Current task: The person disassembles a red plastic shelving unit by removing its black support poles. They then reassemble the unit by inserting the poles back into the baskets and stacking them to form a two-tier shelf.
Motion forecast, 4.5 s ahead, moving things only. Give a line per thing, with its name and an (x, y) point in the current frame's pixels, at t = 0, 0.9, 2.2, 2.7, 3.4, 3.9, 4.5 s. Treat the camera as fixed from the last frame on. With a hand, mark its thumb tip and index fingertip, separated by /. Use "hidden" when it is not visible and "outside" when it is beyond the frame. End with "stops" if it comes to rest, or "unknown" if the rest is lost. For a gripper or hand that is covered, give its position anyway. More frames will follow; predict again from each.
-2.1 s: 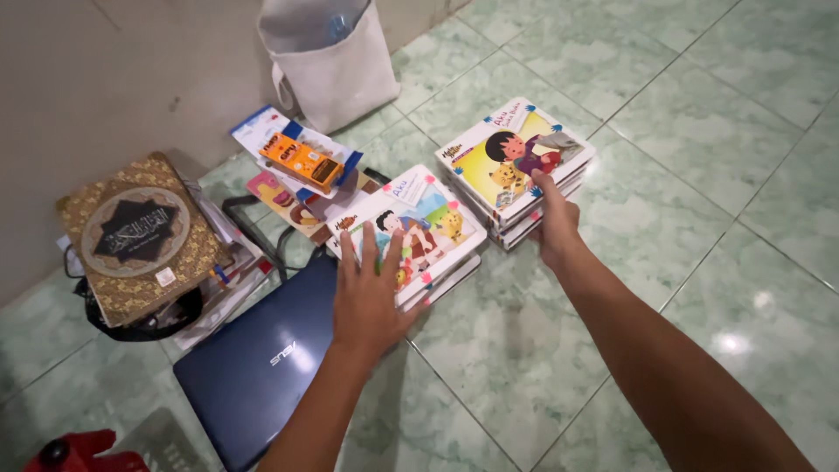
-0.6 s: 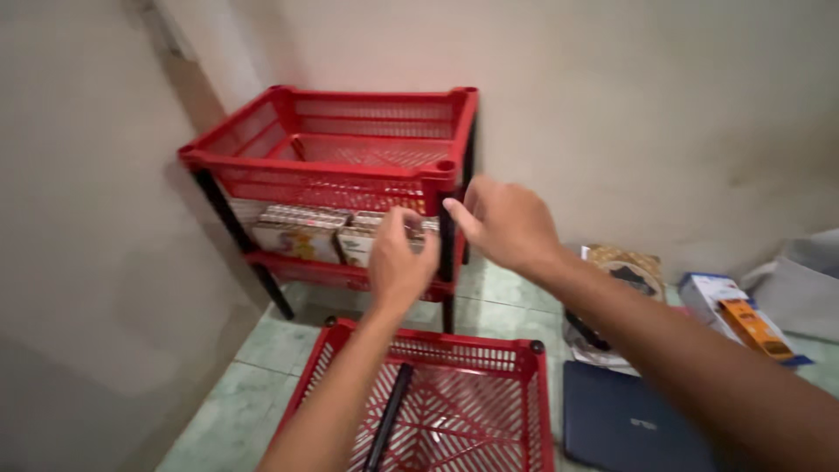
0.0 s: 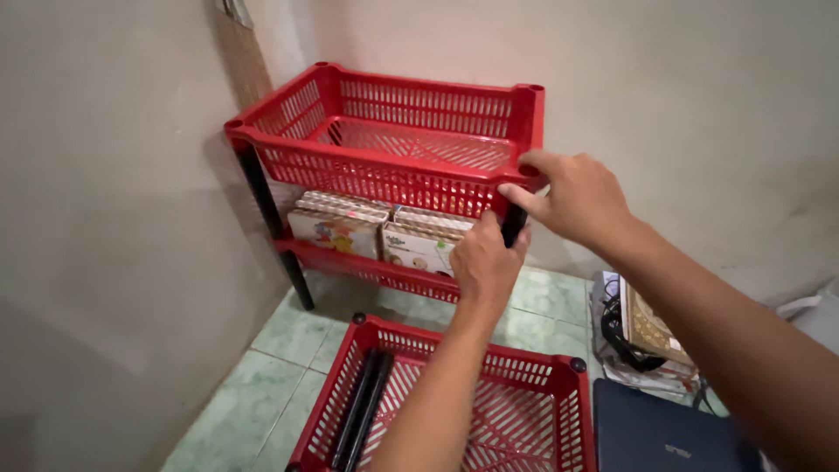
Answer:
red plastic basket tray: (393, 138) (406, 140) (384, 126) (381, 124) (397, 127) (431, 137) (446, 143)
black support pole: (261, 190) (261, 190) (261, 190) (261, 190) (261, 190) (271, 164) (266, 171)
black support pole: (511, 229) (514, 239) (515, 243) stops
left hand: (529, 231)/(498, 229) (521, 237)/(488, 229) (453, 149)/(469, 158) (452, 146)/(468, 154) (445, 181)/(454, 188) (273, 161)/(235, 139) (272, 163)/(251, 145)
right hand: (509, 194)/(524, 167) (509, 195)/(539, 176) (485, 215)/(516, 217) (486, 271)/(497, 237) (503, 207)/(554, 176) (375, 182)/(399, 163) (358, 152)/(361, 145)

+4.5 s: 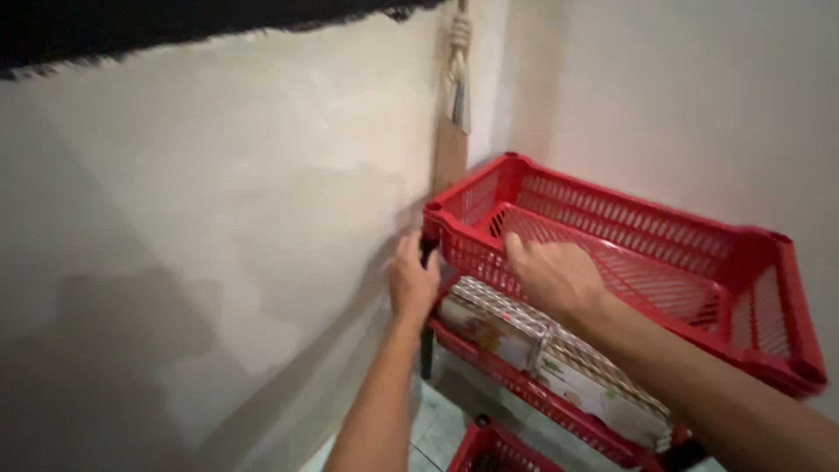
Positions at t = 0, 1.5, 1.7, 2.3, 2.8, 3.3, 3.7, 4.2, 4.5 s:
red plastic basket tray: (616, 269) (627, 271) (629, 266) (606, 239) (594, 246) (602, 247) (600, 245) (604, 248) (601, 239)
black support pole: (427, 256) (425, 241) (423, 241) (749, 345) (756, 421) (770, 433) (775, 432) (770, 426) (734, 399)
black support pole: (776, 444) (776, 444) (776, 444) (776, 444) (753, 412) (775, 419) (758, 416) (751, 403) (754, 393)
left hand: (436, 251)/(423, 231) (437, 226)/(411, 227) (427, 216)/(408, 211) (673, 307)/(638, 264) (741, 305)/(684, 277) (745, 310)/(681, 273) (743, 309)/(681, 274) (733, 317)/(678, 276) (675, 306)/(634, 265)
right hand: (526, 261)/(529, 254) (516, 265)/(534, 254) (510, 271)/(532, 252) (746, 347)/(796, 347) (682, 356)/(704, 346) (695, 362)/(709, 353) (685, 360)/(706, 357) (684, 366)/(692, 351) (684, 377)/(682, 348)

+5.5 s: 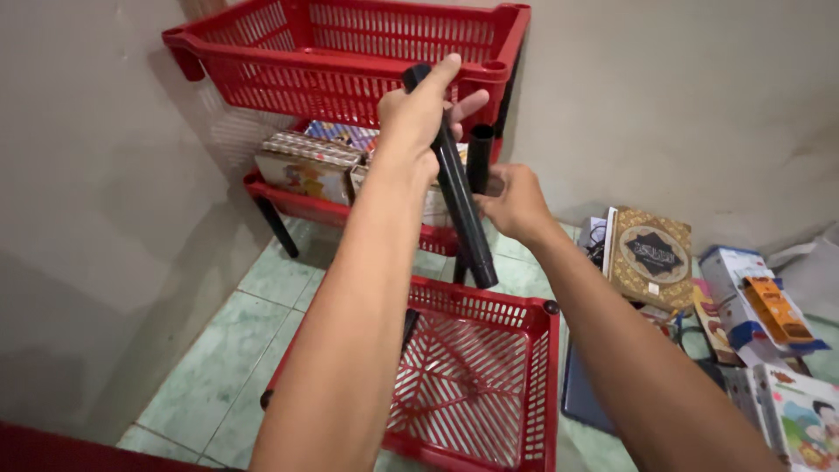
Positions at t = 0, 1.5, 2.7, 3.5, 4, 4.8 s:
red plastic basket tray: (354, 59) (355, 60) (355, 60) (367, 53) (381, 71) (371, 64)
black support pole: (451, 177) (416, 227) (509, 212) (550, 179) (551, 186) (557, 163)
black support pole: (477, 170) (469, 182) (542, 206) (571, 167) (576, 132) (568, 109)
left hand: (452, 58)/(445, 90) (432, 132)/(439, 146) (417, 113)/(426, 145) (407, 78)/(414, 107) (402, 109)/(382, 133) (410, 93)/(401, 111)
right hand: (469, 197)/(467, 179) (458, 199)/(454, 172) (504, 203)/(500, 194) (545, 103)/(548, 137) (521, 114)/(532, 126) (537, 96)/(540, 109)

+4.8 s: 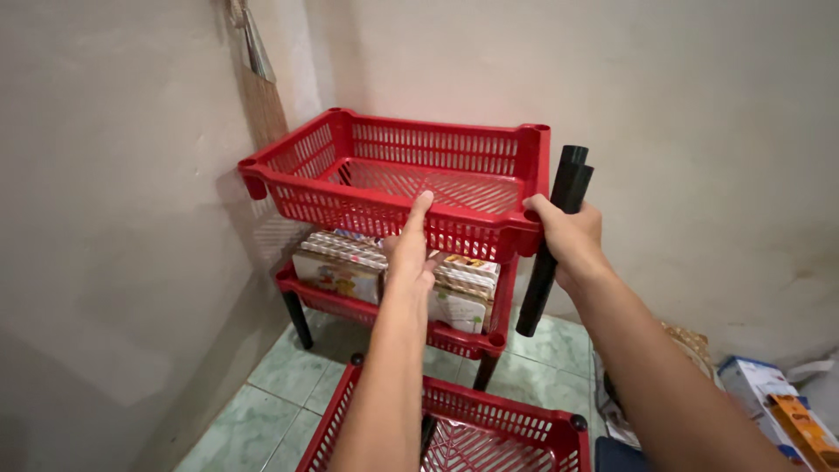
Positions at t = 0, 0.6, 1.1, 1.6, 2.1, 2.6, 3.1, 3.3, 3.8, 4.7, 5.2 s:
red plastic basket tray: (400, 181) (405, 181) (400, 164) (407, 175) (407, 189) (431, 260) (433, 340) (435, 380) (429, 409) (452, 402) (438, 399)
black support pole: (553, 252) (550, 262) (544, 266) (550, 266) (547, 279) (632, 343) (644, 332) (626, 355) (588, 393) (393, 424) (351, 427)
black support pole: (557, 210) (562, 209) (561, 214) (566, 215) (568, 223) (620, 289) (624, 293) (601, 331) (585, 373) (413, 409) (381, 424)
left hand: (428, 197)/(419, 209) (427, 200)/(413, 205) (421, 201)/(421, 212) (399, 276)/(388, 266) (319, 250)/(337, 252) (270, 262)/(289, 264) (271, 297)/(282, 300) (291, 317)/(296, 324) (314, 348)/(313, 352) (318, 397)/(316, 382) (336, 374)/(302, 336)
right hand: (532, 199)/(535, 208) (532, 210)/(537, 219) (531, 215)/(537, 225) (538, 220)/(538, 226) (537, 232)/(539, 238) (593, 309)/(602, 309) (597, 297)/(602, 293) (576, 323)/(581, 323) (548, 367)/(560, 360) (382, 374)/(418, 366) (386, 428)/(389, 405)

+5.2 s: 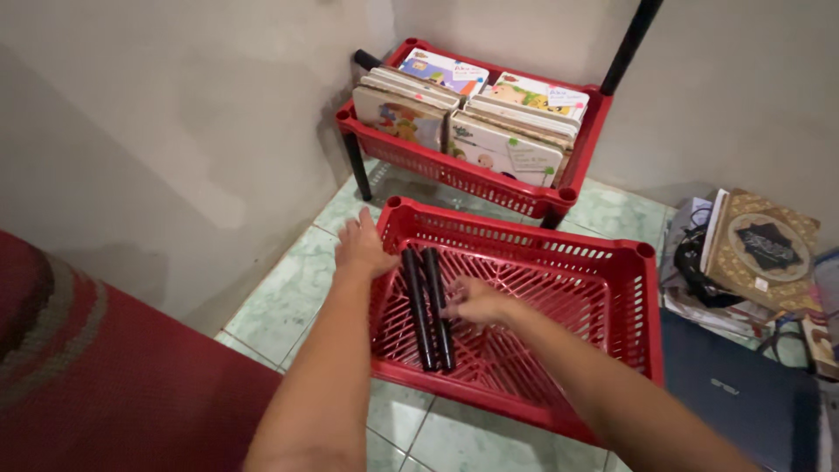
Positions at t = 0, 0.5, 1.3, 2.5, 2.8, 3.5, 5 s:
black support pole: (438, 308) (432, 275) stops
black support pole: (370, 62) (370, 62) (370, 62) outside (705, 13) (782, 32) (436, 277)
black support pole: (632, 42) (632, 42) (632, 42) (632, 42) (632, 42) outside (422, 277)
left hand: (397, 254)/(362, 210) (433, 291)/(406, 281) (491, 53)/(479, 56) (527, 10)/outside (639, 12)/outside outside (436, 251)/(430, 222)
right hand: (444, 314)/(447, 291) (490, 254)/(473, 248) (618, 29)/(651, 20) (511, 73)/(548, 43) (648, 73)/(646, 76) (704, 89)/(711, 80) (435, 300)/(442, 297)

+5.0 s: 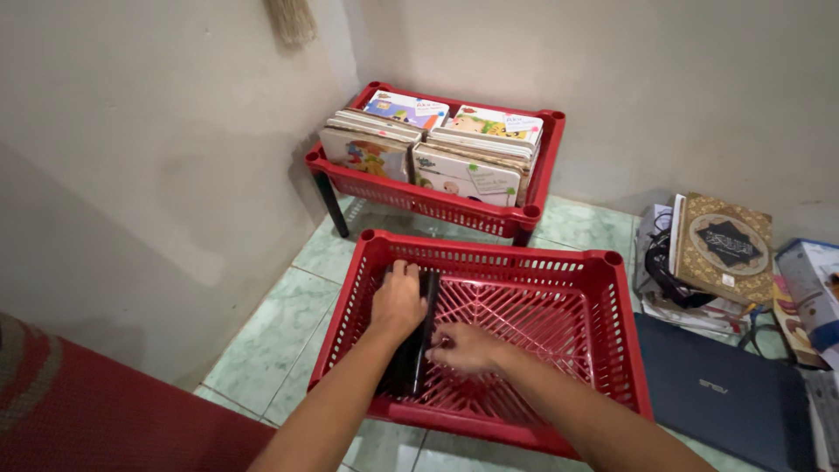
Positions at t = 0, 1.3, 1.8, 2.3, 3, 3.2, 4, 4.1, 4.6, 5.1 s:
black support pole: (425, 334) hidden hidden (441, 323) (441, 323) (441, 323) hidden hidden hidden hidden
black support pole: (412, 334) hidden hidden (432, 319) (432, 319) (432, 319) hidden hidden hidden hidden
stack of white and green children's books: (472, 170) (472, 170) (472, 170) (486, 168) (718, 175) outside outside outside outside outside
left hand: (422, 302)/(412, 273) (463, 250)/(456, 237) (468, 225)/(450, 187) (451, 202)/(428, 170) (593, 191)/(593, 170) (725, 267)/(725, 271) outside outside outside (591, 204)/(614, 226)
right hand: (429, 355)/(436, 348) (496, 245)/(521, 240) (499, 215)/(534, 155) (502, 203)/(537, 157) (748, 175)/(765, 139) outside outside outside outside (827, 267)/(704, 246)

